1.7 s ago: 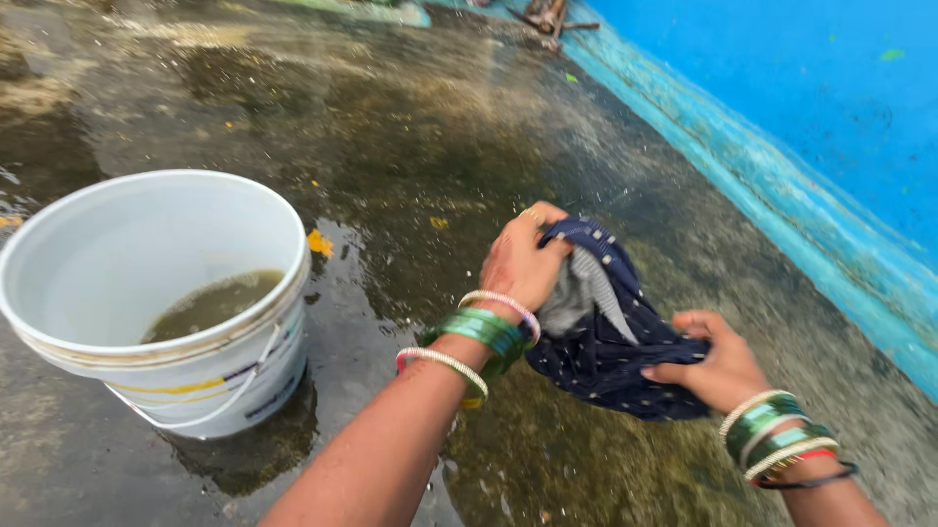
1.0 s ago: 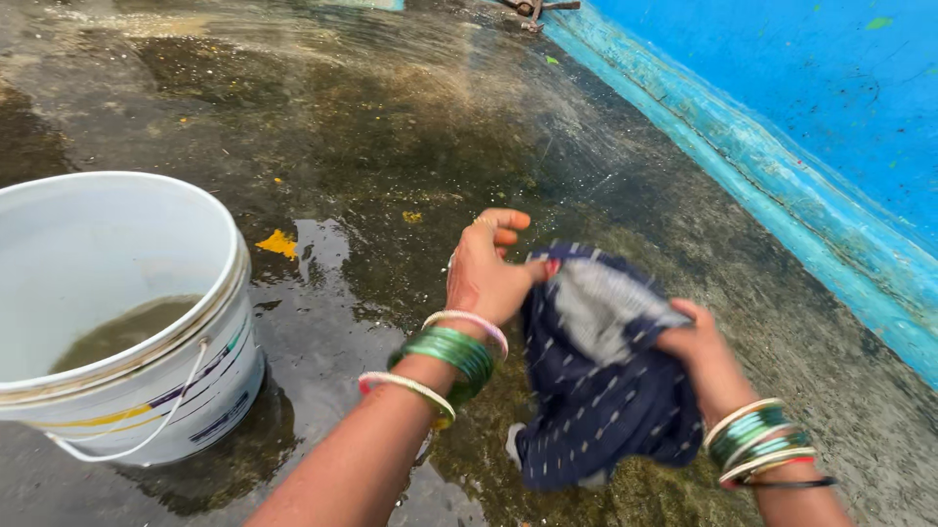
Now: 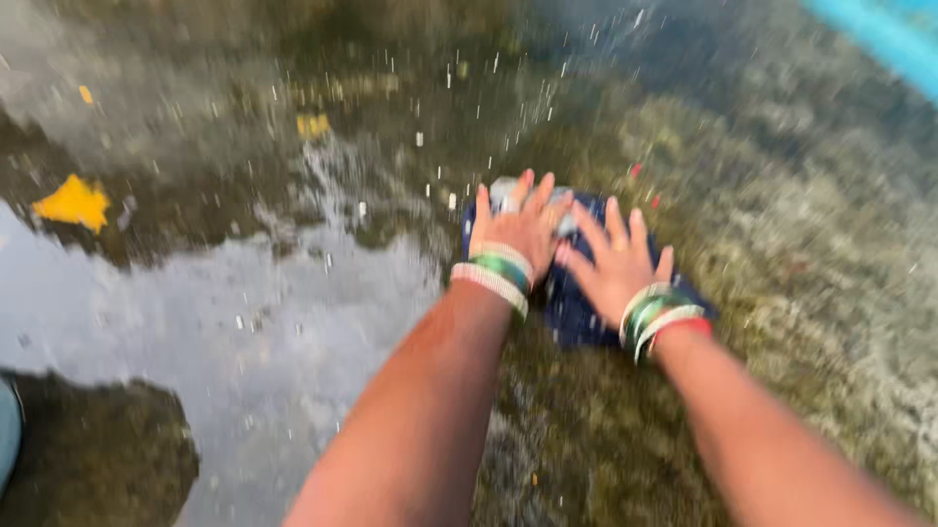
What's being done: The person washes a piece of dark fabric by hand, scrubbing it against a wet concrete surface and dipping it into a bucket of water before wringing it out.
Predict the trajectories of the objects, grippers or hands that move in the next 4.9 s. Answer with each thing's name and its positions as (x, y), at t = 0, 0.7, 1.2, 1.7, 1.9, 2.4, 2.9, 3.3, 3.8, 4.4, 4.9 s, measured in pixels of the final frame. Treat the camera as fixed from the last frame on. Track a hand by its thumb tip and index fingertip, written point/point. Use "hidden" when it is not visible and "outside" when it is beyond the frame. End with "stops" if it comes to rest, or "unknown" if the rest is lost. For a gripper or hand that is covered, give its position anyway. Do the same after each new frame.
dark navy patterned cloth: (572, 263) (590, 385) (548, 437) (594, 221) (535, 329) (791, 347) (510, 284) (697, 219) (493, 256) (487, 150) (452, 271)
left hand: (558, 247)/(566, 197) (548, 427)/(575, 367) (472, 331)/(460, 286) (440, 332)/(420, 262) (426, 339)/(414, 275) (442, 305)/(427, 246) (436, 310)/(422, 248) (451, 306)/(434, 246) (436, 324)/(420, 275) (454, 303)/(435, 243) (379, 282)/(370, 260)
right hand: (559, 259)/(577, 209) (554, 458)/(589, 377) (514, 462)/(518, 362) (550, 246)/(582, 186) (502, 385)/(507, 305) (755, 350)/(804, 325) (503, 320)/(497, 249) (670, 213)/(707, 187) (514, 295)/(496, 236) (475, 176)/(468, 128) (461, 318)/(437, 264)

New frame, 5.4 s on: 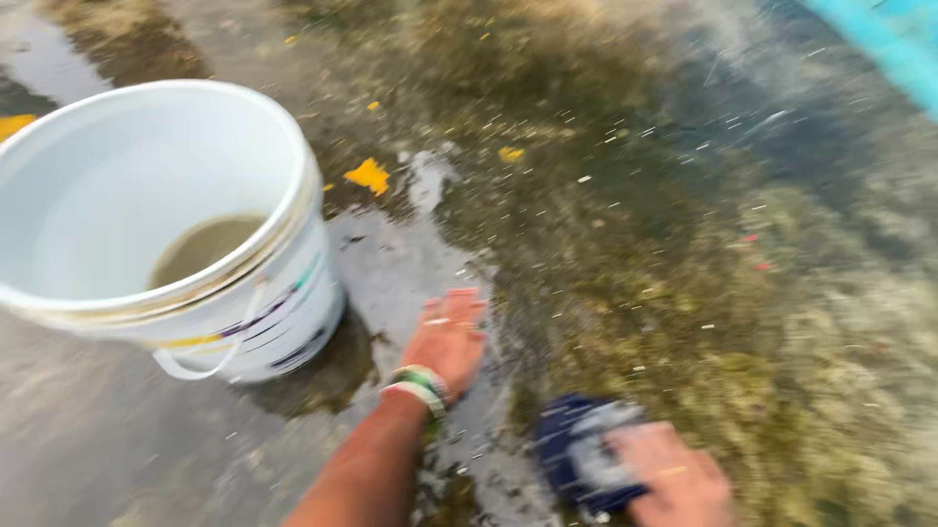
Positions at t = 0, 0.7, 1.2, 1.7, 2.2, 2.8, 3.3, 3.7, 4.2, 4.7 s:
dark navy patterned cloth: (594, 451) (601, 242) (480, 358) (499, 510) (639, 506) (401, 436) (735, 490) (628, 335) (510, 439) (701, 411)
left hand: (477, 337)/(479, 305) (470, 346)/(460, 293) (449, 357)/(435, 302) (462, 514)/(486, 449) (619, 522)/(642, 471) (391, 461)/(402, 406) (710, 492)/(725, 444) (612, 342)/(629, 316) (489, 474)/(513, 415) (673, 405)/(698, 374)
right hand: (646, 486)/(630, 437) (571, 237)/(598, 200) (477, 385)/(462, 341) outside/(471, 484) outside/(651, 497) (423, 498)/(423, 423) (743, 517)/(757, 461) (631, 378)/(653, 332) (530, 506)/(535, 424) (714, 450)/(715, 387)

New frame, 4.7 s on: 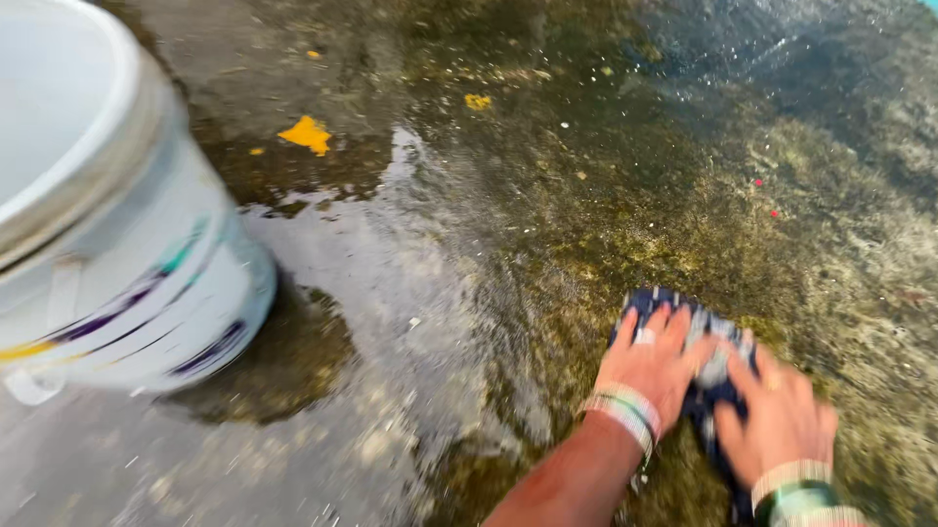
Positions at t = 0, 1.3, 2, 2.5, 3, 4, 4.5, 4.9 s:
dark navy patterned cloth: (706, 373) (593, 419) (582, 247) (517, 450) (508, 186) (470, 437) (579, 233) (575, 255)
left hand: (679, 368)/(707, 334) (563, 437)/(592, 371) (562, 265)/(574, 218) (487, 494)/(528, 426) (490, 194)/(496, 150) (435, 473)/(473, 398) (560, 234)/(568, 190) (556, 270)/(571, 221)
right hand: (717, 415)/(722, 347) (620, 461)/(602, 412) (593, 285)/(586, 238) (543, 520)/(520, 456) (528, 208)/(508, 161) (511, 497)/(469, 438) (603, 252)/(580, 207) (604, 293)/(587, 242)

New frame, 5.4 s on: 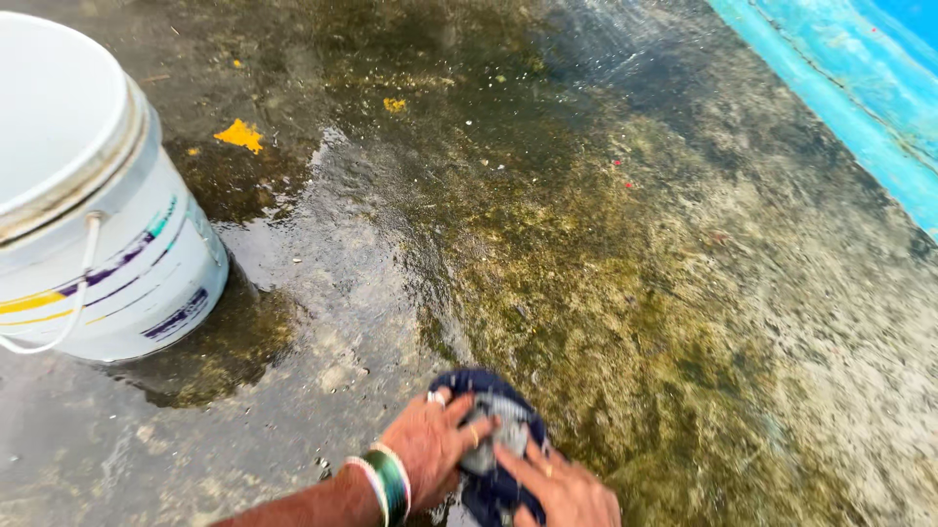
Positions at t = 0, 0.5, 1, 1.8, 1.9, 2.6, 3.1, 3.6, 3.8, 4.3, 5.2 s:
dark navy patterned cloth: (495, 446) (574, 448) (485, 401) (449, 400) (492, 409) (393, 390) (601, 495) (341, 469) (404, 507) outside outside
left hand: (457, 471)/(496, 407) (532, 356)/(536, 307) (382, 357)/(409, 299) (438, 398)/(452, 338) (479, 405)/(496, 343) (357, 380)/(384, 334) (499, 468)/(547, 418) (343, 418)/(390, 361) (397, 467)/(439, 425) outside outside/(431, 526)
right hand: (526, 498)/(505, 441) (610, 419)/(608, 366) (420, 401)/(431, 336) (462, 419)/(449, 366) (496, 438)/(490, 382) (370, 422)/(367, 366) (583, 516)/(603, 450) (327, 504)/(326, 434) outside/(402, 481) outside outside

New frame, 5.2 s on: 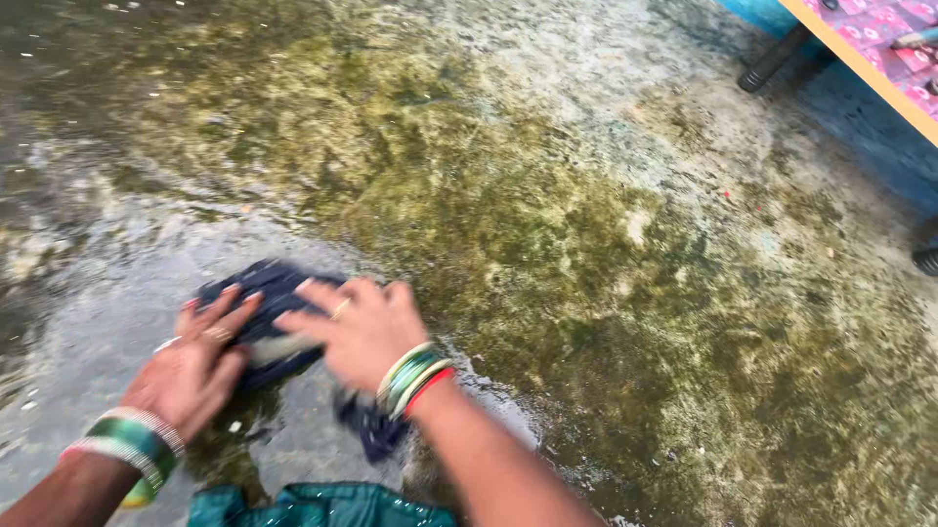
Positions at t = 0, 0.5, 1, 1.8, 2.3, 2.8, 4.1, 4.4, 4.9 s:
dark navy patterned cloth: (300, 340) (713, 365) (557, 381) (659, 275) (790, 450) (511, 374) (456, 418) (150, 420) (404, 352)
left hand: (244, 350)/(262, 290) (679, 362)/(698, 316) (527, 404)/(554, 352) (636, 287)/(638, 247) (752, 439)/(784, 411) (458, 383)/(494, 345) (406, 436)/(429, 399) (128, 493)/(121, 421) (365, 365)/(376, 331)
right hand: (341, 347)/(292, 319) (721, 383)/(726, 338) (567, 460)/(575, 390) (688, 289)/(673, 255) (798, 491)/(817, 447) (502, 466)/(531, 375) (441, 490)/(479, 422) (189, 490)/(184, 410) (430, 394)/(427, 340)

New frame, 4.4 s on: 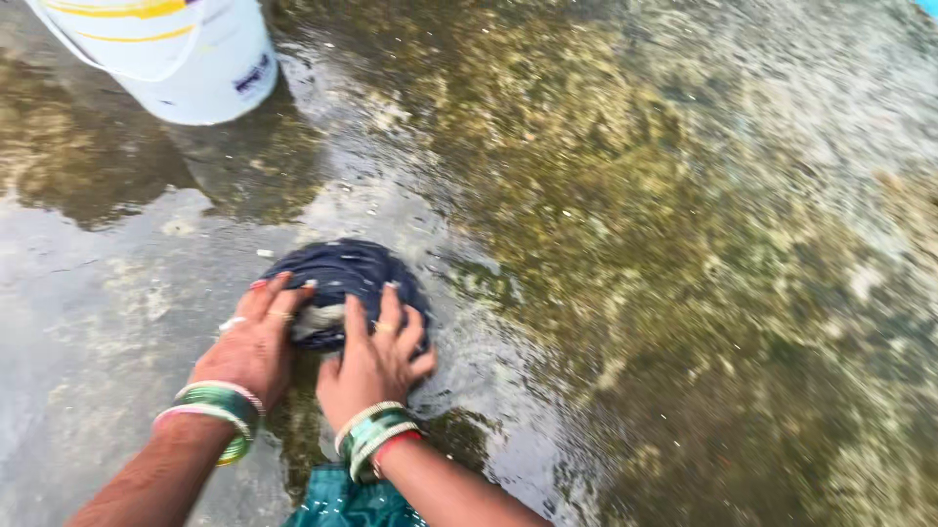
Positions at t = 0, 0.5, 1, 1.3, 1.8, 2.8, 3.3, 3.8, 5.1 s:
dark navy patterned cloth: (340, 296) (553, 337) (584, 308) (481, 183) (557, 320) (560, 200) (432, 299) (497, 128) (473, 269)
left hand: (297, 348)/(319, 287) (516, 332)/(535, 308) (455, 265)/(441, 210) (417, 230)/(401, 183) (411, 225)/(413, 203) (382, 233)/(375, 188) (340, 252)/(332, 203) (317, 235)/(293, 179) (293, 313)/(322, 240)
right hand: (346, 368)/(370, 299) (559, 385)/(576, 335) (555, 331)/(555, 285) (452, 180)/(443, 143) (555, 345)/(534, 337) (524, 176)/(521, 147) (421, 347)/(395, 318) (441, 102)/(450, 66) (429, 310)/(457, 249)

